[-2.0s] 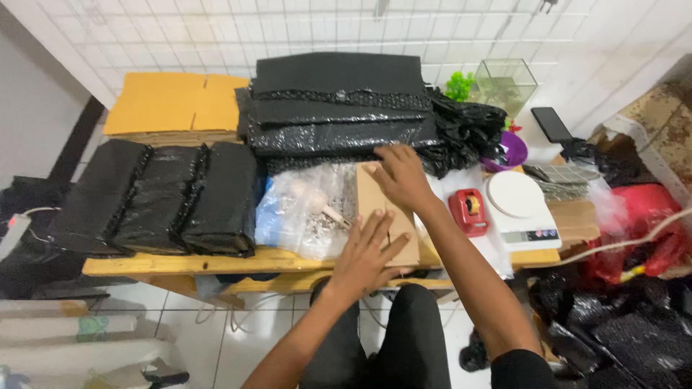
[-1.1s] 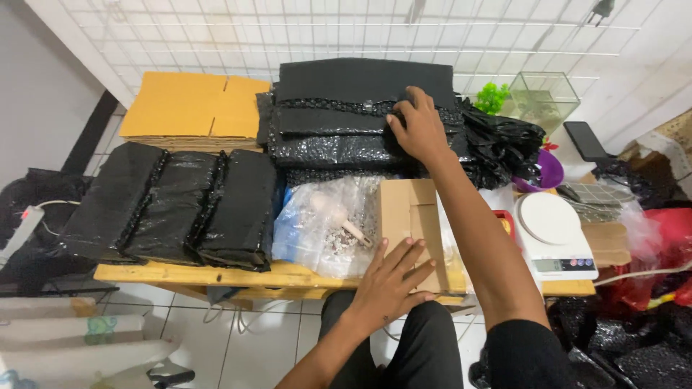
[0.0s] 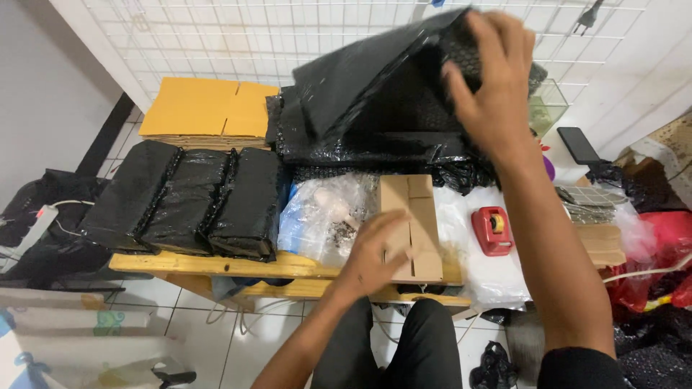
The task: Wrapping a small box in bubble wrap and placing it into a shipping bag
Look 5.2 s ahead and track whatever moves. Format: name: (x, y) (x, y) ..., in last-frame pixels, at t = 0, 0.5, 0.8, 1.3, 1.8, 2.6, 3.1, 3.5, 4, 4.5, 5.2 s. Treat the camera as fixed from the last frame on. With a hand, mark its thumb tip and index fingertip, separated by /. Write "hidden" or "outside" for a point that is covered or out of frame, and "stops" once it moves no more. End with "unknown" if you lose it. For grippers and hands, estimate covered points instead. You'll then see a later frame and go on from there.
black bubble wrap sheet: (405, 84) (390, 193) (395, 200) (392, 223) (395, 239) (408, 244) (411, 245) (411, 242) (414, 241) (431, 232) (425, 216)
left hand: (413, 249)/(409, 216) (391, 205)/(395, 206) (368, 237)/(371, 236) (376, 300)/(368, 344) (442, 217)/(416, 175) (425, 197)/(430, 189) (433, 201)/(432, 194) (427, 200)/(430, 198) (410, 179)/(413, 167) (407, 148)/(415, 139) (412, 124)/(417, 118)
right hand: (449, 63)/(469, 16) (441, 179)/(427, 165) (465, 151)/(473, 109) (455, 142)/(469, 121) (441, 177)/(448, 170) (444, 191)/(447, 187) (447, 186)/(447, 189) (447, 175)/(445, 179) (500, 187)/(497, 172) (536, 299)/(534, 305) (476, 266)/(473, 243)

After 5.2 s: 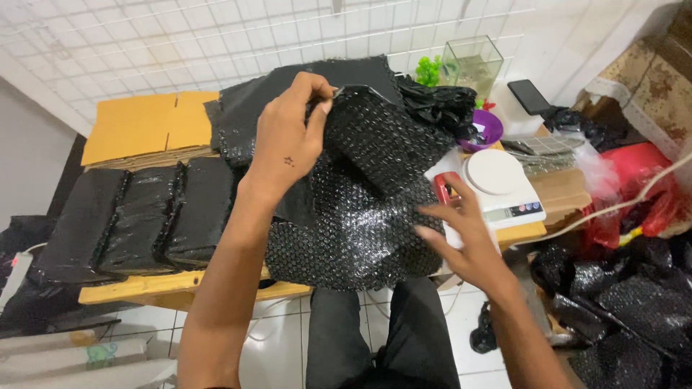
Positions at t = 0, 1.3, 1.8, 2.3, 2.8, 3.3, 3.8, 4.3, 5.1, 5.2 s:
small brown cardboard box: hidden hidden hidden hidden hidden (357, 263) (378, 271) (447, 240) (340, 211) (321, 217)
black bubble wrap sheet: (355, 194) (335, 152) (339, 160) (338, 159) (331, 164) (326, 156) (320, 161) (325, 164) stops
left hand: (323, 105)/(326, 99) (275, 90)/(232, 44) (295, 124)/(279, 90) (310, 145)/(296, 118) (352, 308)/(362, 278) (334, 254)/(331, 246) (343, 262)/(350, 253) (333, 279)/(342, 275) (348, 300)/(362, 289) (344, 304)/(362, 290)
right hand: (421, 233)/(417, 212) (368, 68)/(371, 30) (352, 105)/(362, 78) (366, 116)/(372, 93) (423, 187)/(428, 174) (422, 264)/(418, 254) (410, 276)/(411, 257) (489, 267)/(476, 261) (416, 199)/(411, 185) (392, 194)/(386, 187)

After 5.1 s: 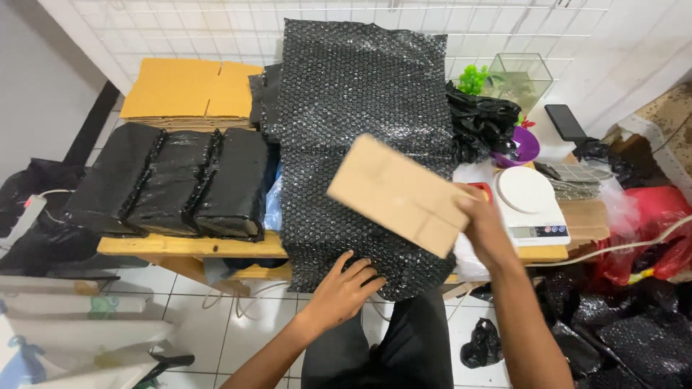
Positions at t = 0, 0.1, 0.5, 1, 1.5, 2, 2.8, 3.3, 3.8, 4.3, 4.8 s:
small brown cardboard box: (398, 196) (376, 199) (372, 184) (375, 180) (380, 193) (381, 196) (386, 197) (383, 189) (380, 193) (381, 194) (386, 193)
black bubble wrap sheet: (365, 153) (367, 152) (366, 155) (367, 164) (369, 177) (370, 178) (370, 179) (372, 174) stops
left hand: (366, 289)/(383, 280) (362, 292)/(382, 281) (367, 299)/(366, 292) (391, 312)/(401, 287) (394, 311)/(389, 291) (326, 173)/(328, 170) (352, 160)/(341, 118) (350, 152)/(340, 113) (331, 140)/(325, 119) (359, 306)/(374, 294) (368, 291)/(374, 280)
right hand: (456, 201)/(448, 187) (431, 192)/(423, 185) (418, 162)/(417, 165) (422, 153)/(409, 164) (422, 157)/(419, 175) (426, 159)/(418, 164) (433, 160)/(432, 167) (439, 159)/(436, 170) (433, 161)/(431, 171) (434, 162)/(432, 169) (412, 253)/(414, 223)

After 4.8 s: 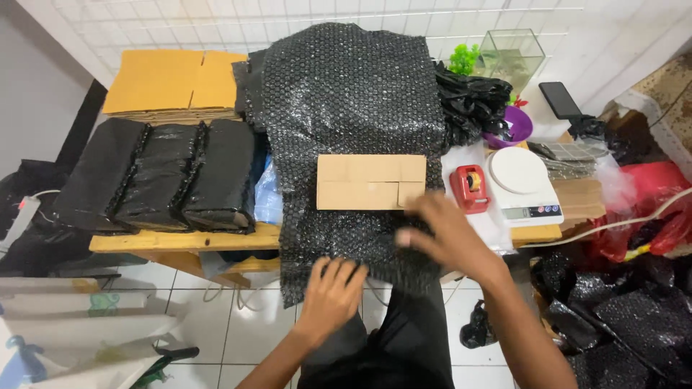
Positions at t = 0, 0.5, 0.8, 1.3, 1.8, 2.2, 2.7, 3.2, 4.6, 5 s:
black bubble wrap sheet: (355, 157) (353, 134) (358, 128) (360, 123) (355, 124) (352, 125) (349, 128) (353, 128) (355, 124) (353, 122)
left hand: (359, 278)/(364, 267) (361, 194)/(355, 186) (361, 157)/(336, 151) (350, 144)/(319, 144) (401, 167)/(378, 138) (391, 162)/(364, 158) (386, 165)/(358, 160) (384, 167)/(359, 161) (390, 159)/(358, 155) (383, 150)/(360, 153)
right hand: (400, 239)/(402, 208) (450, 230)/(434, 203) (462, 181)/(449, 165) (451, 158)/(468, 157) (454, 154)/(468, 159) (429, 199)/(449, 176) (465, 205)/(451, 186) (465, 186)/(458, 182) (458, 165)/(467, 162) (391, 150)/(390, 141)

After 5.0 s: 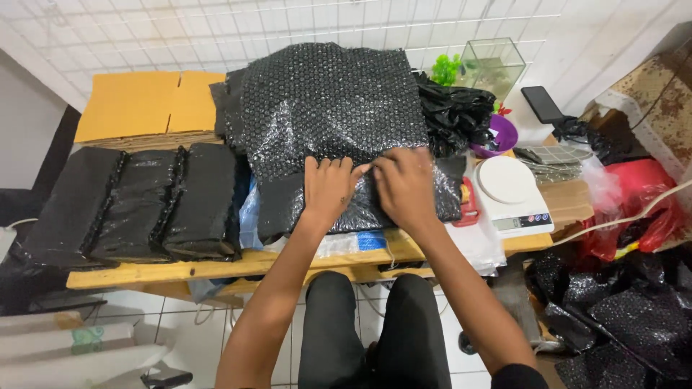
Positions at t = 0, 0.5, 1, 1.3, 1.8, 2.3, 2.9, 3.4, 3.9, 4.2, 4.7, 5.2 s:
left hand: (370, 171)/(346, 174) (356, 157)/(344, 160) (363, 179)/(351, 186) (362, 181)/(353, 181) (383, 204)/(358, 190) (380, 215)/(372, 203) (380, 204)/(372, 197) (383, 183)/(361, 169) (388, 173)/(359, 158) (388, 171)/(356, 155) (383, 173)/(354, 170) (397, 175)/(388, 167)
right hand: (377, 171)/(375, 162) (370, 169)/(366, 163) (405, 159)/(405, 147) (440, 186)/(454, 162) (454, 189)/(449, 180) (381, 187)/(377, 172) (377, 188)/(370, 165) (399, 188)/(399, 178) (401, 180)/(408, 178) (401, 177)/(411, 175) (400, 179)/(404, 170) (404, 179)/(410, 165)

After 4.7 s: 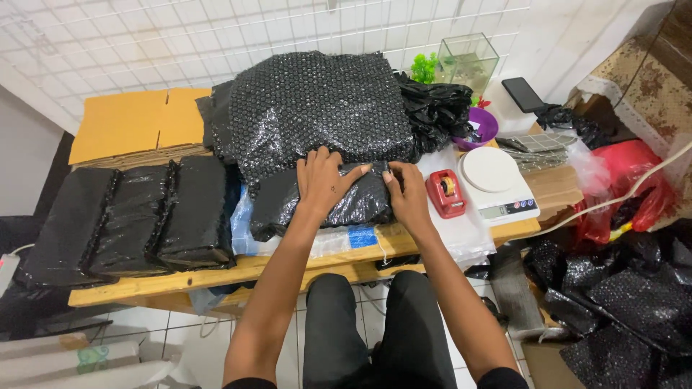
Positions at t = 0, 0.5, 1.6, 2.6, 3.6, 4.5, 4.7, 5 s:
left hand: (368, 169)/(340, 169) (381, 169)/(373, 163) (374, 164)/(373, 162) (369, 163)/(365, 152) (372, 166)/(350, 168) (378, 193)/(348, 190) (382, 209)/(351, 203) (386, 230)/(356, 217)
right hand: (385, 174)/(388, 165) (388, 173)/(393, 159) (384, 167)/(386, 163) (384, 166)/(393, 153) (386, 168)/(387, 153) (406, 182)/(399, 167) (411, 209)/(406, 189) (403, 206)/(407, 195)

